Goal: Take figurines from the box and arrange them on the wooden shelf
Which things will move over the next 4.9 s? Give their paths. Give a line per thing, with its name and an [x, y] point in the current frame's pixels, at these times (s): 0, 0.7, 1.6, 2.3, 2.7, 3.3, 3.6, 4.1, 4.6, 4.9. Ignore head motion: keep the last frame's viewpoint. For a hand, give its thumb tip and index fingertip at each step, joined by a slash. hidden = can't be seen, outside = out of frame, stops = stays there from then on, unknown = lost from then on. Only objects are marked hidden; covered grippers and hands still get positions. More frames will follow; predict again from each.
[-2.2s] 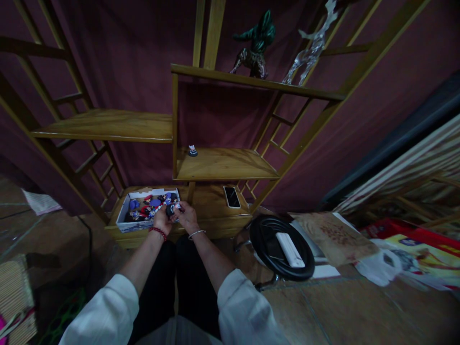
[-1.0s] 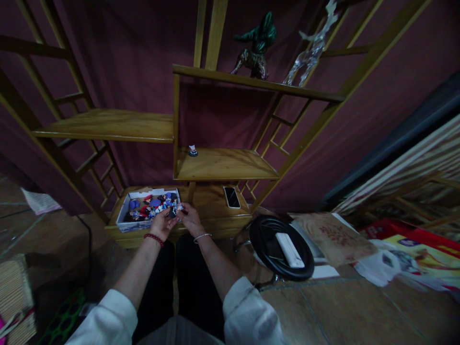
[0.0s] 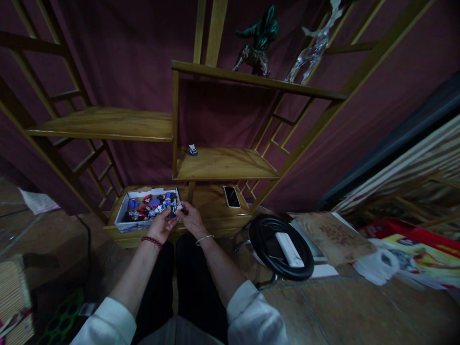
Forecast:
left hand: [171, 210]/[173, 208] [172, 210]/[173, 208] [172, 211]/[172, 209] [175, 211]/[174, 209] [176, 212]/[173, 210] [177, 214]/[175, 210] stops

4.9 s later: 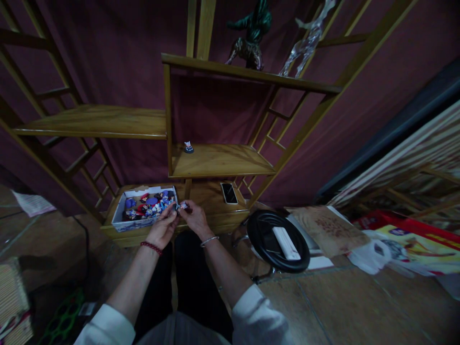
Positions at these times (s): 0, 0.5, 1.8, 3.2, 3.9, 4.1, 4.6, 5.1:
right hand: [180, 209]/[180, 206] [181, 209]/[181, 205] [182, 209]/[182, 205] [184, 209]/[183, 204] [184, 209]/[183, 202] [184, 208]/[185, 201] stops

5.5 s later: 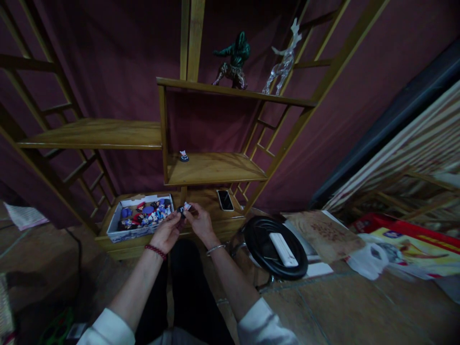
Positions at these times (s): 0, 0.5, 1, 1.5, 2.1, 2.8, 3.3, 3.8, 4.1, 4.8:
small white figurine on dark base: [185, 209] [191, 202] [197, 196] [198, 196] [202, 192] [205, 185] [207, 178] [209, 173] [209, 171] [209, 166]
left hand: [181, 215]/[179, 212] [188, 208]/[185, 206] [193, 202]/[192, 200] [197, 202]/[198, 197] [201, 198]/[201, 194] [206, 191]/[206, 188] [207, 184]/[206, 182] [209, 179]/[208, 176] [208, 177]/[208, 174] [207, 173]/[205, 168]
right hand: [185, 212]/[185, 206] [192, 204]/[192, 199] [197, 198]/[196, 194] [199, 198]/[198, 193] [202, 194]/[202, 190] [206, 188]/[205, 182] [208, 184]/[207, 178] [209, 182]/[208, 174] [209, 179]/[208, 171] [207, 174]/[207, 166]

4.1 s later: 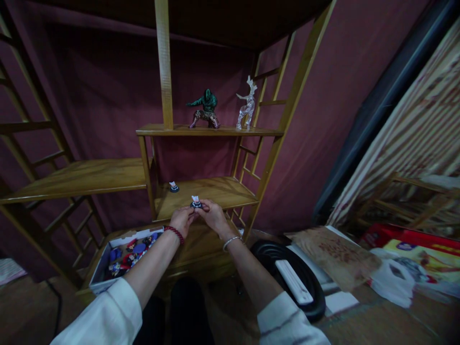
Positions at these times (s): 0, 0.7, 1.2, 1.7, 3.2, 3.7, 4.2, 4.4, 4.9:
small white figurine on dark base: [195, 202] [196, 196] [195, 194] [195, 193] [191, 185] stops
left hand: [195, 209]/[194, 207] [194, 204]/[193, 199] [193, 200]/[190, 197] [191, 198]/[192, 194] [194, 198]/[194, 190] stops
right hand: [197, 210]/[195, 202] [196, 204]/[194, 196] [196, 202]/[193, 194] [195, 199]/[193, 191] [194, 190]/[191, 181] unknown

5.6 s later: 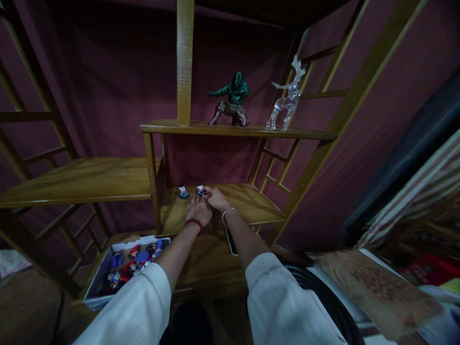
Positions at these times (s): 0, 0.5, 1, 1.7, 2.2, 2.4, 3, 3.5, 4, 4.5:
left hand: [206, 208]/[205, 198] [206, 207]/[204, 198] [198, 207]/[194, 197] [198, 203]/[191, 193] [198, 203]/[190, 195] [198, 203]/[191, 195] [197, 202]/[191, 195] stops

